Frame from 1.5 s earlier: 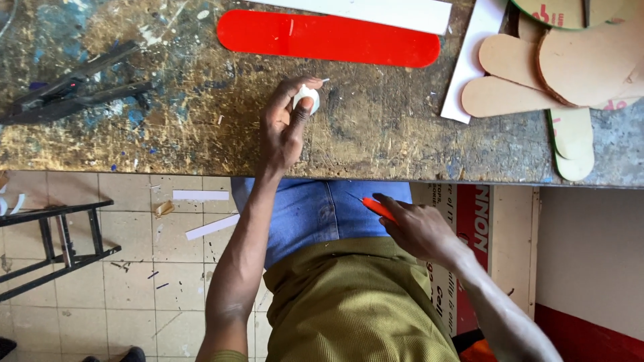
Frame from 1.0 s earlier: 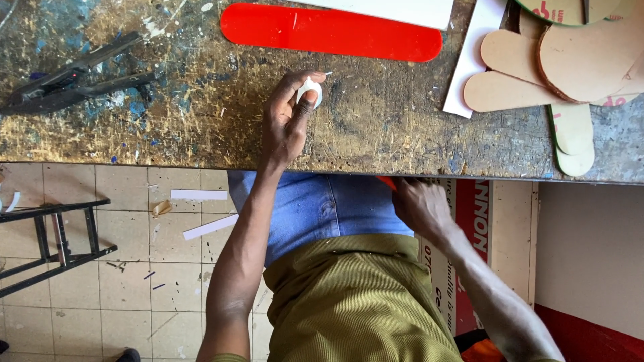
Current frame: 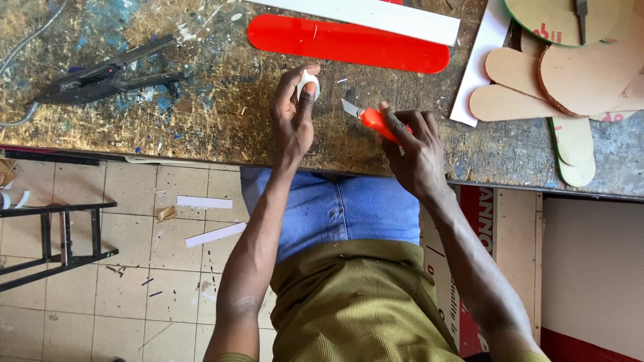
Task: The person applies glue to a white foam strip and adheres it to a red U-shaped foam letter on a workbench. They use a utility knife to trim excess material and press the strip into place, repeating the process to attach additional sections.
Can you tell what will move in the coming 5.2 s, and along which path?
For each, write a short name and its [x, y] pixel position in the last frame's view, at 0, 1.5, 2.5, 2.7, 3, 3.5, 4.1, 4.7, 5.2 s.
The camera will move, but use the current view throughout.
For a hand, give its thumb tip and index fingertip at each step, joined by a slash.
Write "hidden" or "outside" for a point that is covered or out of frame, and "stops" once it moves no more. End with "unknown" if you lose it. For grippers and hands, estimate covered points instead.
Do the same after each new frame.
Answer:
orange utility knife: [383, 123] [398, 74] stops
small white glue bottle: [308, 86] [317, 87] [317, 87] [311, 77] [312, 22] [318, 27] [328, 35] stops
left hand: [309, 84]/[317, 71] [320, 83]/[325, 69] [321, 84]/[328, 71] [315, 74]/[322, 61] [319, 17]/[326, 5] [320, 25]/[329, 16] [330, 29]/[342, 21] [333, 24]/[342, 16] [333, 24]/[343, 13]
right hand: [380, 135]/[385, 105] [387, 207]/[378, 208] [375, 133]/[369, 107] [375, 94]/[377, 69] outside outside outside outside outside

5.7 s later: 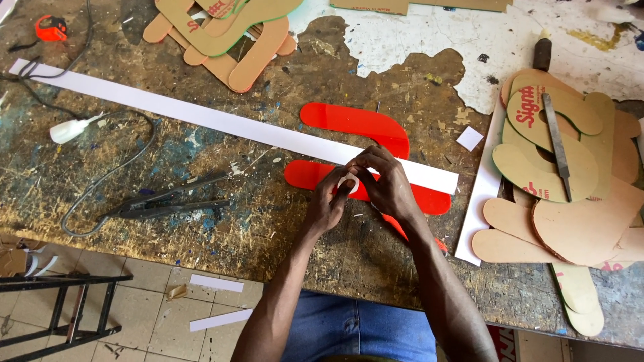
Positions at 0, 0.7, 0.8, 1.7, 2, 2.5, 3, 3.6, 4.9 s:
small white glue bottle: [348, 184] [343, 183] [347, 184] [487, 151] [489, 146] [486, 147] [493, 146] [500, 150] [441, 119]
thin translucent glue nozzle tip: hidden [317, 167] [319, 168] [443, 142] [444, 142] [443, 144] [449, 143] [464, 146] [457, 101]
left hand: [354, 179]/[361, 170] [325, 177]/[337, 167] [329, 178]/[341, 166] [364, 192]/[370, 183] [363, 193]/[370, 184] [364, 191]/[370, 184] [362, 191]/[370, 186] [361, 191]/[368, 187] [411, 185]/[428, 161]
right hand: [352, 169]/[350, 169] [345, 200]/[356, 168] [347, 196]/[355, 179] [477, 153]/[493, 146] [473, 150]/[492, 141] [470, 148]/[487, 142] [475, 150]/[493, 143] [488, 153]/[505, 146] [462, 146]/[485, 127]

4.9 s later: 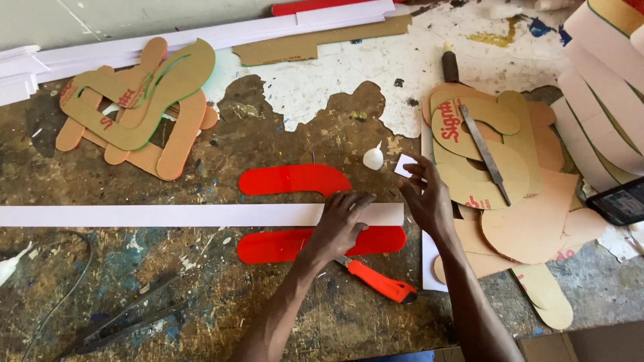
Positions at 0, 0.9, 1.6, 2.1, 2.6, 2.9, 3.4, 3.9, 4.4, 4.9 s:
long white foam strip: [171, 215] [148, 252] [149, 241] [150, 234] [162, 241] [169, 239] [152, 255] [188, 236] [187, 228] [188, 228]
left hand: [365, 225]/[372, 199] [345, 250]/[359, 234] [232, 240]/[235, 218] [253, 233]/[247, 213] [270, 237]/[278, 245] [275, 240]/[283, 245] [358, 251]/[375, 237] [228, 230]/[238, 208] [232, 234]/[227, 204] [227, 232]/[208, 209]
right hand: [398, 182]/[414, 157] [364, 251]/[362, 245] [388, 248]/[384, 246] [397, 244]/[400, 229] [401, 242]/[395, 256] [407, 241]/[401, 255] [374, 249]/[370, 258] [445, 233]/[440, 246] [437, 236]/[433, 230] [430, 232]/[441, 218]

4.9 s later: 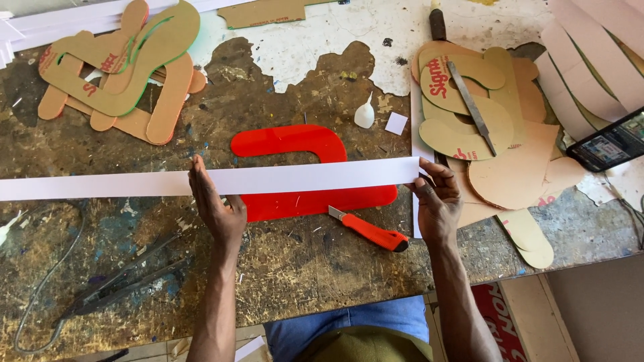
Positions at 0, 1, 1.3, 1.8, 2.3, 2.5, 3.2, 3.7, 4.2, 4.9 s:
long white foam strip: [181, 183] [171, 180] [176, 185] [228, 183] [308, 161] [346, 134] [347, 120] [401, 85] [405, 39] [354, 25]
left hand: [220, 190]/[200, 164] [254, 180]/[256, 187] [280, 173]/[285, 180] [283, 172]/[297, 151] [322, 162]/[334, 143] [264, 158]/[270, 138] [318, 157]/[314, 141] [324, 164]/[343, 116] [279, 139]/[284, 103] [273, 163]/[271, 134]
right hand: [420, 181]/[430, 168] [416, 184]/[405, 186] [399, 185]/[405, 158] [479, 158]/[466, 144] [379, 157]/[364, 153] [427, 125]/[411, 121] [339, 145]/[349, 124] [342, 134]/[344, 144] [327, 99]/[327, 121] [329, 29]/[347, 18]

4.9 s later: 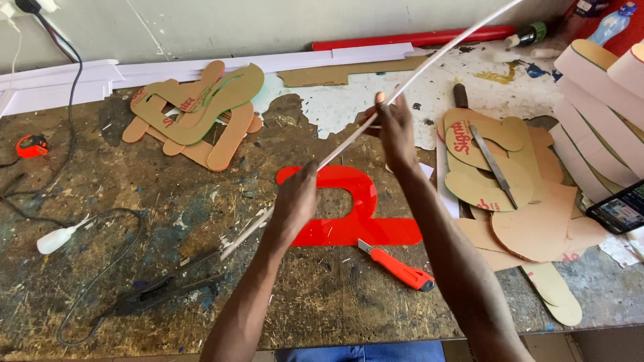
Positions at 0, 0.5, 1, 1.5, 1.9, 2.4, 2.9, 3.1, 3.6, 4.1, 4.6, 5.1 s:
long white foam strip: [397, 92] [407, 96] [403, 109] [443, 59] [426, 55] [375, 70] [350, 85] [349, 82] [338, 86] [328, 87] [320, 94] [319, 88]
left hand: [316, 195]/[317, 171] [310, 192]/[312, 171] [318, 158]/[333, 132] [224, 198]/[206, 169] [286, 182]/[290, 156] [277, 170]/[288, 161] [308, 176]/[310, 169] [321, 182]/[323, 174] [319, 190]/[328, 189] [317, 193]/[295, 175] [323, 221]/[319, 211] [327, 222]/[322, 212]
right hand: [380, 93]/[391, 86] [368, 131]/[369, 126] [347, 134]/[357, 134] [401, 73]/[414, 74] [382, 80]/[387, 78] [302, 189]/[295, 181] [350, 179]/[344, 168] [371, 175]/[364, 166] [374, 180]/[367, 176] [334, 215]/[330, 207] [329, 224]/[323, 216] [381, 237]/[386, 219]

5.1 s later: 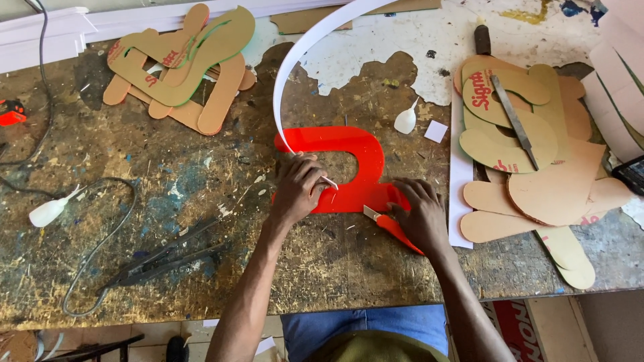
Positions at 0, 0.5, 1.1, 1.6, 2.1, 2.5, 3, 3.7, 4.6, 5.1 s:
orange utility knife: [396, 229] [396, 229] [396, 229] [396, 229] [396, 229] [396, 229] [396, 229] [438, 141] stops
long white foam strip: [317, 32] [316, 39] [315, 45] [287, 64] [285, 66] [272, 67] [275, 60] [313, 35] [321, 36] [288, 62]
red h-shaped letter: [369, 171] [370, 161] [374, 160] [388, 154] stops
left hand: [329, 187]/[324, 177] [329, 192]/[325, 181] [326, 193]/[321, 182] [320, 192]/[319, 184] [331, 177]/[332, 170] [311, 176]/[311, 169] [315, 177]/[313, 172] [323, 188]/[331, 179] [327, 194]/[334, 187] [326, 199]/[335, 193]
right hand: [387, 202]/[393, 183] [397, 188]/[392, 173] [390, 200]/[381, 185] [387, 192]/[391, 175] [381, 195]/[387, 168] [324, 238]/[318, 210] [348, 218]/[335, 201] [421, 152]/[442, 132] [354, 197]/[357, 175] [359, 197]/[358, 177]

